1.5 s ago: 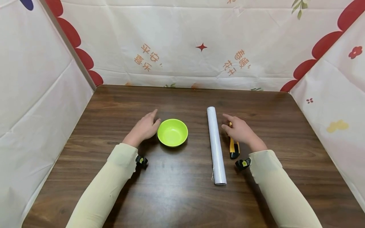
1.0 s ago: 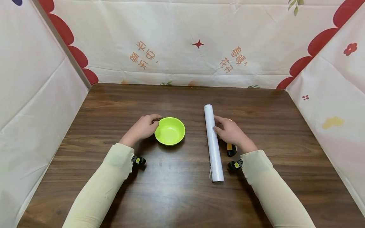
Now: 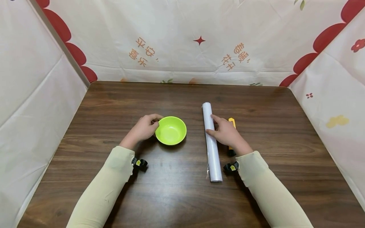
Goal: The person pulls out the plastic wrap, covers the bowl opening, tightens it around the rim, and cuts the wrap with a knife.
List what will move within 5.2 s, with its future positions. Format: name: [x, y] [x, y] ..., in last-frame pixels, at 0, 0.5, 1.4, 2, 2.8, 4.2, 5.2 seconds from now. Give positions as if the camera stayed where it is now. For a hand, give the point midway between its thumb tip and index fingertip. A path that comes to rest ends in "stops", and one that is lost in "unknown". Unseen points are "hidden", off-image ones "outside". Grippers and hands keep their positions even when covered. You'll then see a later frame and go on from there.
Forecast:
green plastic bowl: [171, 130] [171, 131] [172, 135] [176, 139] [182, 144] stops
roll of plastic wrap: [211, 141] [211, 138] [203, 120] [192, 117] [180, 121] stops
left hand: [167, 120] [167, 121] [169, 125] [172, 128] [177, 132] [176, 132] [160, 123]
right hand: [215, 122] [214, 119] [201, 106] [188, 108] [178, 118] [179, 121] [181, 120]

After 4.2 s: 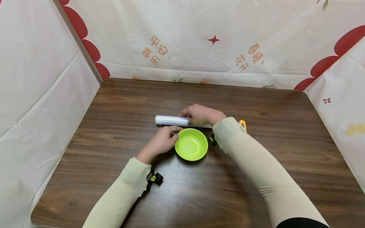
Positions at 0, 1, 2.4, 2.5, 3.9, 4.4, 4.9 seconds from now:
left hand: [186, 132] [171, 122] [167, 117] [167, 116] [168, 113] stops
right hand: [189, 121] [191, 119] [216, 107] [222, 107] [233, 120] stops

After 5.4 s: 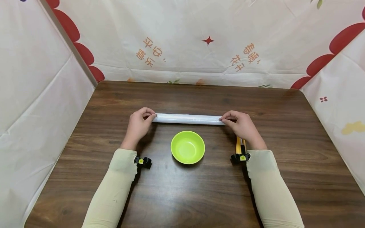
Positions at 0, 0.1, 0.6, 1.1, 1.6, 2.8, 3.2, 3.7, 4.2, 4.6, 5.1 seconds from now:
roll of plastic wrap: [188, 119] [188, 119] [189, 120] [189, 121] [188, 121] [188, 126] [188, 125] [189, 125] [189, 127] [188, 125] [189, 124]

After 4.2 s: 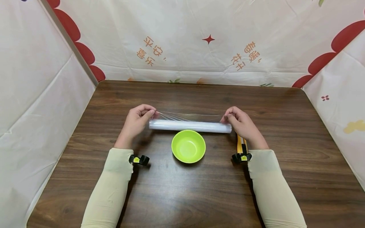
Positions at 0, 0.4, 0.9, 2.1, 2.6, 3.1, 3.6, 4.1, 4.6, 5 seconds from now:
roll of plastic wrap: [190, 126] [189, 124] [189, 123] [190, 125] [190, 125] [192, 119] [191, 117] stops
left hand: [161, 111] [160, 110] [160, 109] [158, 108] [157, 107] [157, 102] [151, 93] stops
right hand: [232, 116] [231, 116] [228, 117] [230, 116] [231, 116] [234, 110] [237, 108] [238, 108] [238, 107] [238, 105]

